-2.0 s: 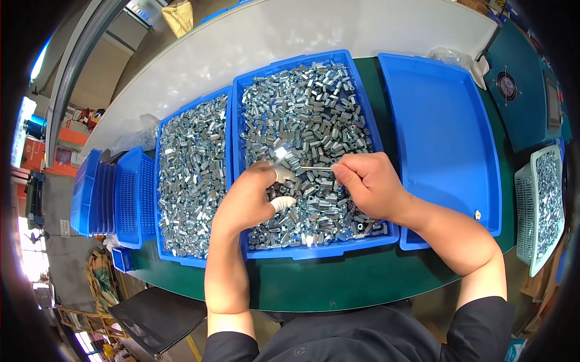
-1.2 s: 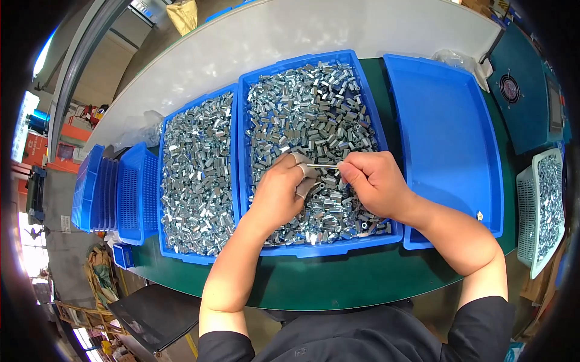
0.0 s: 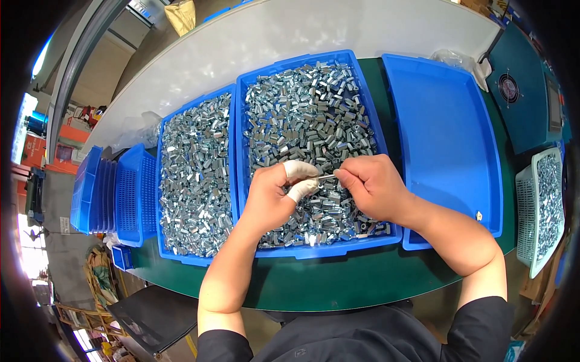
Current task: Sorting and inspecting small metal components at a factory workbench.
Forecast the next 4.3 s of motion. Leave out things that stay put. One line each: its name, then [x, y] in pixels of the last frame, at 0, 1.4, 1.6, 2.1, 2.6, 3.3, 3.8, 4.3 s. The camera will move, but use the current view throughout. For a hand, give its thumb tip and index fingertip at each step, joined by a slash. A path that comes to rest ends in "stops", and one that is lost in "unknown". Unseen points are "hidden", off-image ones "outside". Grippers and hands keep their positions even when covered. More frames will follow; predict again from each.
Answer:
thin metal gauge rod: [325, 176] [330, 159] [327, 163] [325, 165] [325, 171] [327, 176] stops
silver hex coupling nut: hidden hidden hidden [300, 160] [308, 173] [311, 177] stops
left hand: [313, 182]/[313, 173] [283, 158]/[280, 146] [255, 147]/[248, 136] [290, 167]/[297, 153] [306, 175]/[305, 166] [310, 173]/[307, 174] [310, 173]/[306, 173] [312, 177]/[306, 174]
right hand: [337, 173]/[352, 182] [348, 158]/[352, 172] [343, 162]/[349, 174] [342, 164]/[349, 176] [339, 167]/[353, 178] [337, 177]/[342, 177] [337, 176]/[342, 177] [340, 175]/[345, 184]

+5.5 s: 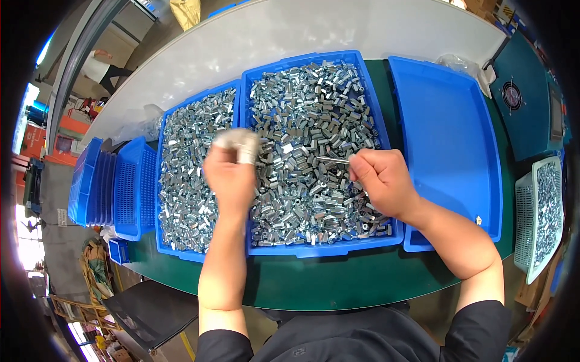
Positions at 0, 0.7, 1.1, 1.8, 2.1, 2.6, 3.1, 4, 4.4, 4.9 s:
thin metal gauge rod: [333, 160] [329, 164] [326, 167] [329, 177] [328, 181] [332, 182] [329, 165] [327, 170] [330, 177] [334, 183]
silver hex coupling nut: hidden hidden [304, 163] [314, 178] [316, 180] [323, 184] hidden hidden hidden hidden
silver hex coupling nut: hidden hidden hidden hidden hidden hidden hidden [311, 171] [316, 179] [326, 183]
left hand: [255, 140]/[250, 135] [291, 165]/[299, 146] [299, 166]/[299, 150] [313, 177]/[311, 175] [318, 180]/[314, 179] [332, 187]/[329, 178] [244, 137]/[234, 124] [308, 173]/[312, 163] [314, 177]/[315, 174] [327, 187]/[327, 178]
right hand: [349, 161]/[355, 180] [346, 162]/[352, 178] [344, 166]/[350, 179] [342, 178]/[347, 180] [338, 182]/[343, 183] [334, 182]/[341, 198] [346, 165]/[356, 179] [343, 170]/[350, 180] [341, 178]/[347, 181] [339, 183]/[345, 191]

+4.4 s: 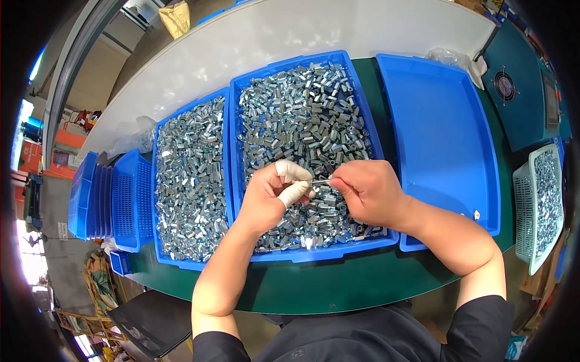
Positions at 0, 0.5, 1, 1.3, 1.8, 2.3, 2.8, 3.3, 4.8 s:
thin metal gauge rod: [321, 181] [326, 186] [321, 165] [321, 166] [319, 165] [320, 174] [320, 180] [320, 182] [328, 186]
silver hex coupling nut: hidden hidden hidden hidden [298, 168] [303, 177] [306, 182] [306, 183] [319, 188]
left hand: [305, 181]/[306, 178] [319, 191]/[318, 182] [231, 146]/[226, 140] [301, 177]/[309, 161] [297, 175]/[293, 166] [301, 179]/[305, 169] [304, 181]/[305, 177] [304, 180]/[302, 180] [329, 192]/[324, 182]
right hand: [332, 181]/[339, 183] [330, 186]/[337, 194] [338, 167]/[349, 181] [338, 167]/[346, 180] [338, 166]/[346, 178] [333, 174]/[344, 183] [332, 180]/[338, 181] [330, 182]/[336, 183] [333, 185]/[344, 198]

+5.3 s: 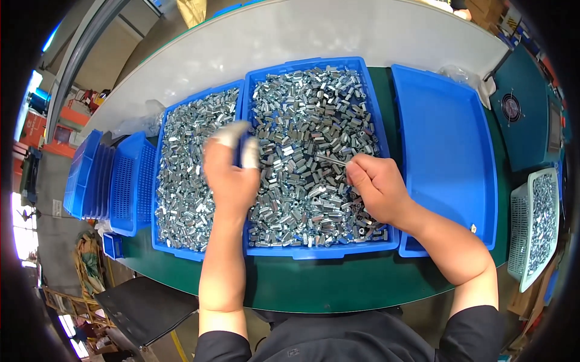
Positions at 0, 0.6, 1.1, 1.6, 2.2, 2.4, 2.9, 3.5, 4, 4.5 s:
thin metal gauge rod: [332, 160] [326, 164] [323, 171] [336, 181] [336, 184] [337, 187] [330, 173] [325, 171] [325, 174] [326, 184]
silver hex coupling nut: hidden [299, 170] [299, 165] [321, 180] [324, 183] [328, 186] hidden hidden hidden hidden
left hand: [253, 143]/[247, 129] [301, 175]/[297, 168] [298, 163]/[299, 150] [324, 183]/[314, 179] [325, 183]/[319, 183] [328, 191]/[323, 187] [304, 169]/[301, 164] [281, 181]/[275, 166] [301, 177]/[308, 165] [316, 188]/[314, 178]
right hand: [348, 165]/[353, 179] [343, 169]/[350, 180] [340, 176]/[350, 184] [345, 180]/[350, 188] [343, 183]/[346, 186] [341, 187]/[346, 195] [345, 176]/[352, 191] [344, 173]/[349, 185] [342, 174]/[348, 186] [338, 184]/[347, 191]

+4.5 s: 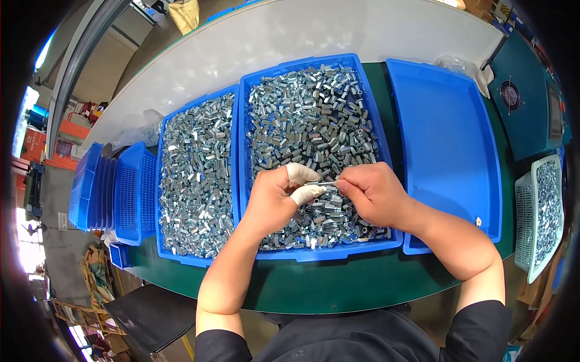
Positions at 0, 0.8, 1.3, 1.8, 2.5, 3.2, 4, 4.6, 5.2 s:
thin metal gauge rod: [327, 184] [330, 189] [327, 176] [326, 171] [324, 176] [330, 187] [333, 155] [327, 166] [328, 182]
silver hex coupling nut: hidden hidden hidden hidden [308, 175] [322, 187] hidden hidden hidden
silver hex coupling nut: hidden hidden hidden hidden hidden hidden hidden [304, 168] [314, 182]
left hand: [318, 189]/[315, 179] [330, 197]/[327, 185] [290, 171]/[288, 162] [271, 167]/[272, 155] [309, 177]/[309, 168] [328, 194]/[324, 182] [326, 187]/[340, 164] [302, 175]/[304, 161] [311, 184]/[317, 176]
right hand: [339, 183]/[348, 190] [334, 189]/[344, 202] [343, 178]/[354, 191] [345, 173]/[352, 185] [339, 176]/[350, 186] [337, 186]/[347, 201] [352, 157]/[353, 178] [345, 166]/[351, 183] [340, 181]/[349, 189]

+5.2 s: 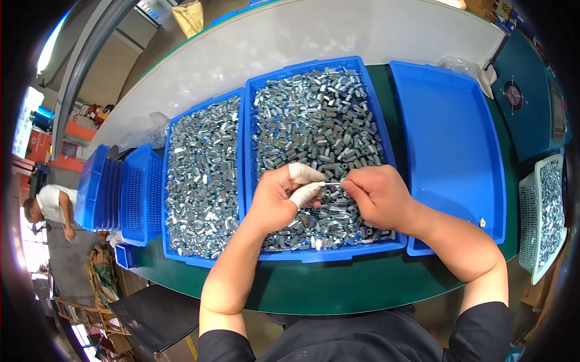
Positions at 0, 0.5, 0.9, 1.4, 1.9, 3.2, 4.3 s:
thin metal gauge rod: [333, 184] [336, 188] [338, 187] [331, 171] [329, 172] [329, 184] [332, 189]
silver hex coupling nut: [319, 184] [327, 187] [330, 190] hidden hidden hidden hidden
silver hex coupling nut: hidden hidden hidden hidden [308, 175] [316, 185] [322, 191]
left hand: [316, 186]/[322, 178] [328, 192]/[330, 187] [332, 193]/[332, 182] [224, 139]/[218, 131] [306, 181]/[306, 171] [320, 192]/[318, 178] [327, 193]/[317, 194]
right hand: [345, 183]/[353, 190] [343, 189]/[351, 196] [343, 188]/[351, 202] [347, 171]/[357, 186] [346, 174]/[356, 186] [342, 185]/[356, 194] [341, 188]/[352, 191]

